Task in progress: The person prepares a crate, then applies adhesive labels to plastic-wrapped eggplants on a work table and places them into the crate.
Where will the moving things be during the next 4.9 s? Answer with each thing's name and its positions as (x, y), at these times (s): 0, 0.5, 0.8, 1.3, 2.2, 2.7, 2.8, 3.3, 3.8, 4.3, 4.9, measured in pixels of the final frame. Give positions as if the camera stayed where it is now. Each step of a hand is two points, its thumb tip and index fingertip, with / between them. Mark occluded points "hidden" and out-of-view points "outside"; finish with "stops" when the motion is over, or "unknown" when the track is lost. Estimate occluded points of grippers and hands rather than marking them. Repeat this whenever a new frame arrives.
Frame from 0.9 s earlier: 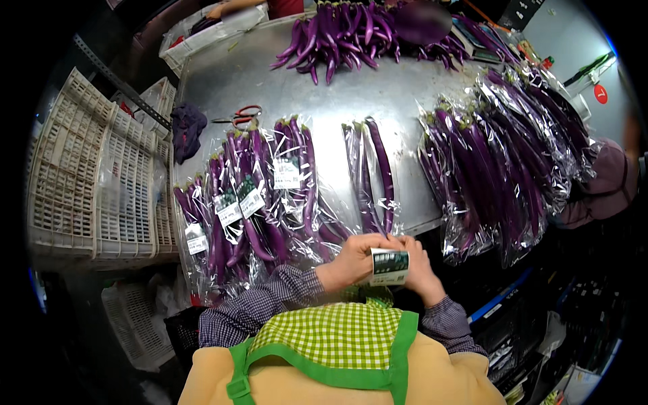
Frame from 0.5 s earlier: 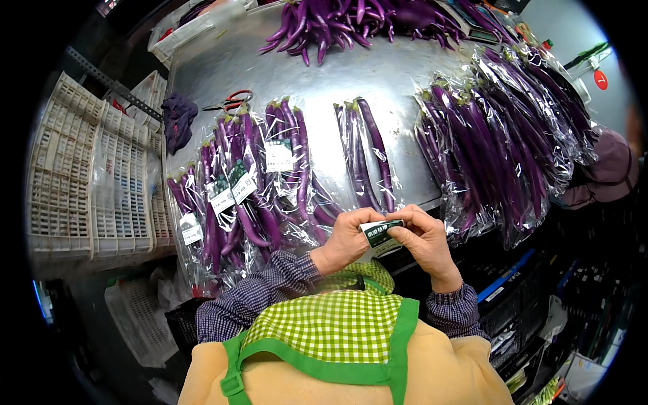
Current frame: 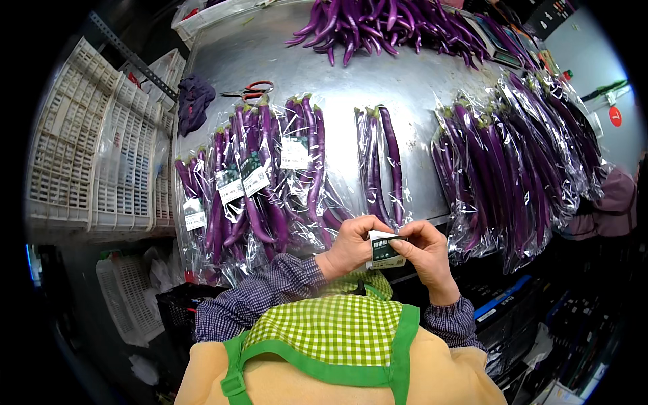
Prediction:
strip of adhesive labels on white backing: (385, 253) (383, 272) (381, 254) (396, 260) (380, 282) (386, 312) (378, 304) (371, 267) (359, 254) (366, 248) (377, 243)
clear bag of eggplants: (381, 165) (381, 165) (380, 172) (352, 181) (352, 181) (352, 181) hidden hidden hidden hidden hidden
green and white label: (387, 250) (378, 175) (376, 171) (348, 174) (348, 174) (348, 174) hidden hidden hidden hidden hidden
clear bag of eggplants: hidden hidden hidden hidden (506, 170) (367, 167) (343, 167) stops
green and white label: hidden hidden hidden hidden hidden hidden hidden (385, 259) (370, 241) (374, 206) (348, 176)
left hand: (393, 241)/(390, 236) (365, 265)/(359, 259) (376, 252)/(367, 248) (400, 260)/(399, 249) (379, 280)/(375, 274) (381, 308)/(395, 304) (378, 306)/(388, 299) (382, 246)/(380, 247) (368, 226)/(362, 230) (361, 255)/(355, 257) (375, 236)/(378, 226)
right hand: (394, 245)/(400, 237) (381, 159)/(384, 159) (385, 161)/(411, 144) (409, 186)/(428, 163) (517, 189)/(526, 191) (367, 191)/(382, 179) (331, 218)/(343, 194) (386, 183)/(388, 173) (384, 205)/(376, 196) (377, 177)/(378, 181) (414, 226)/(363, 237)

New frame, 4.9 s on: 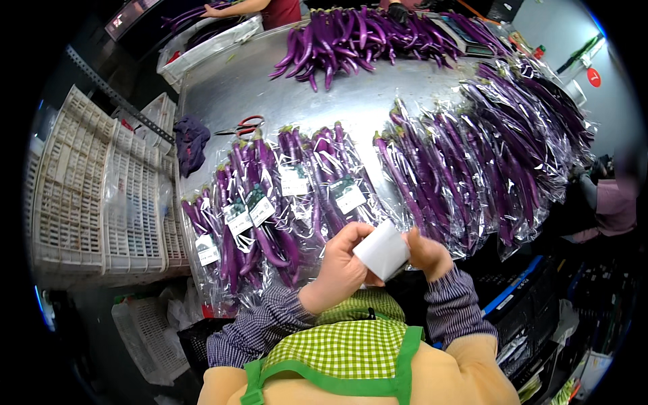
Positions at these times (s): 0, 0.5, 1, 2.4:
strip of adhesive labels on white backing: (382, 250) (454, 267) (439, 256) hidden
left hand: (378, 243)/(380, 234) (449, 262)/(455, 252) (430, 262)/(437, 252) (339, 197)/(303, 185)
right hand: (413, 228)/(368, 248) (479, 217)/(487, 208) (420, 162)/(429, 153) (362, 185)/(373, 178)

